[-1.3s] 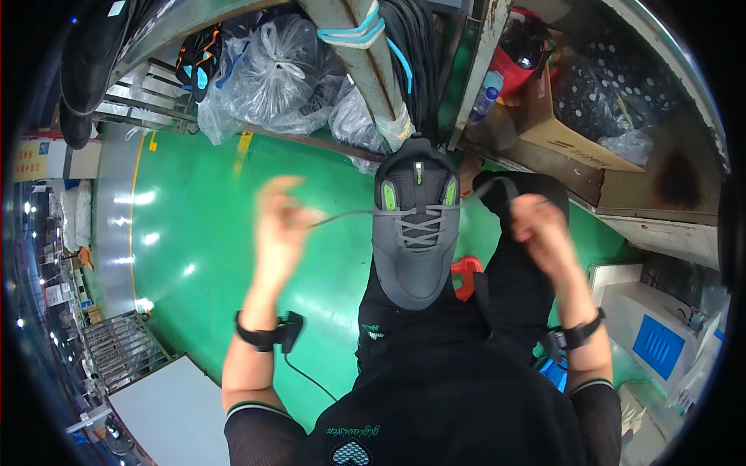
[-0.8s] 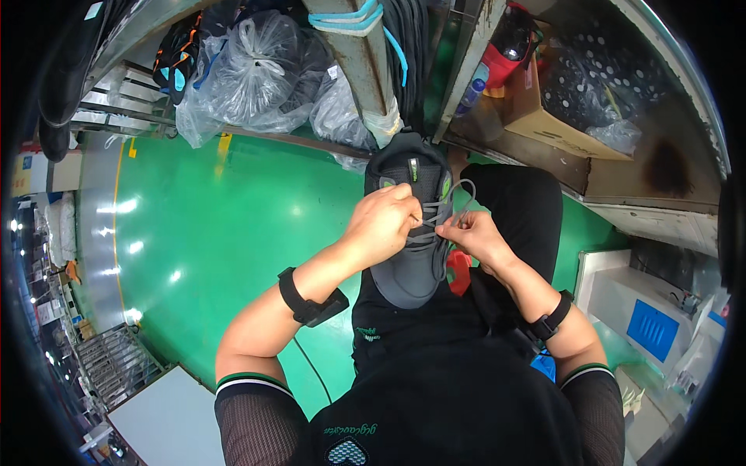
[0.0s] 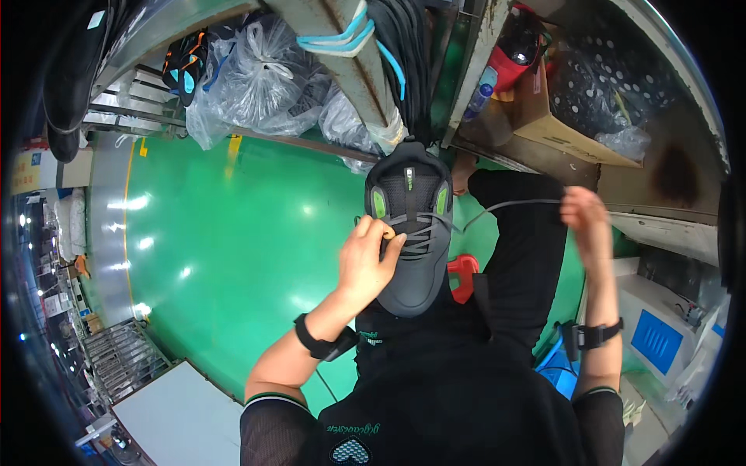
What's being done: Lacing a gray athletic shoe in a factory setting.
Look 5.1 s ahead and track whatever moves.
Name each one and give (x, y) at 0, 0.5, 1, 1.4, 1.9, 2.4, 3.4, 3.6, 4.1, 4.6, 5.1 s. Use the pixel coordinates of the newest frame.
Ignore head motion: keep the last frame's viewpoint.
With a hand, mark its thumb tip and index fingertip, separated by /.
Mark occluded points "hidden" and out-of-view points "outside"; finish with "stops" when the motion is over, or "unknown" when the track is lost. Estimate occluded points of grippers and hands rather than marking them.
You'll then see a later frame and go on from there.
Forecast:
left hand: (403, 242)/(389, 244) (396, 239)/(386, 242) (398, 232)/(380, 218) (375, 235)/(384, 225) (384, 224)/(391, 222) (174, 216)/(180, 211) (378, 220)/(375, 222) (371, 223)/(369, 225) (335, 226)/(334, 228) (254, 218)/(256, 214) (381, 216)/(376, 220)
right hand: (578, 197)/(569, 187) (433, 240)/(447, 235) (596, 179)/(587, 166) (455, 226)/(462, 240) (442, 255)/(442, 261) (441, 222)/(447, 228) (446, 237)/(446, 234) (454, 233)/(457, 232) (445, 225)/(449, 228) (480, 193)/(474, 182) (456, 212)/(456, 213)

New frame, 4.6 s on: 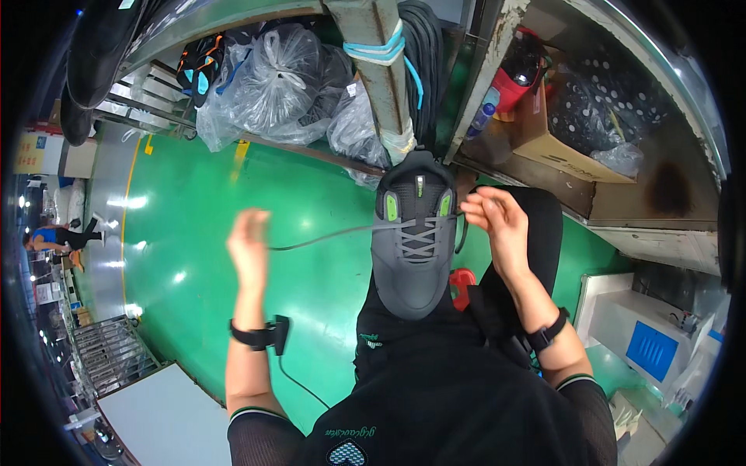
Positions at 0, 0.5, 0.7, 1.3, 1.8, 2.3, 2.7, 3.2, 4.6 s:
gray shoelace: (417, 232) (419, 235) (420, 234) (421, 235) (421, 240) (423, 246) (419, 228) (421, 230) (421, 234)
left hand: (263, 218)/(265, 214) (387, 221)/(383, 225) (395, 216)/(390, 219) (391, 218)/(398, 204) (397, 226)/(396, 219) (418, 190)/(421, 192) (357, 203)/(358, 195) (383, 201)/(378, 202) (393, 214)/(393, 195)
right hand: (479, 202)/(475, 193) (457, 220)/(457, 221) (459, 221)/(460, 220) (454, 214)/(446, 199) (444, 226)/(451, 225) (414, 224)/(412, 229) (516, 199)/(508, 182) (462, 208)/(464, 211) (436, 209)/(444, 207)

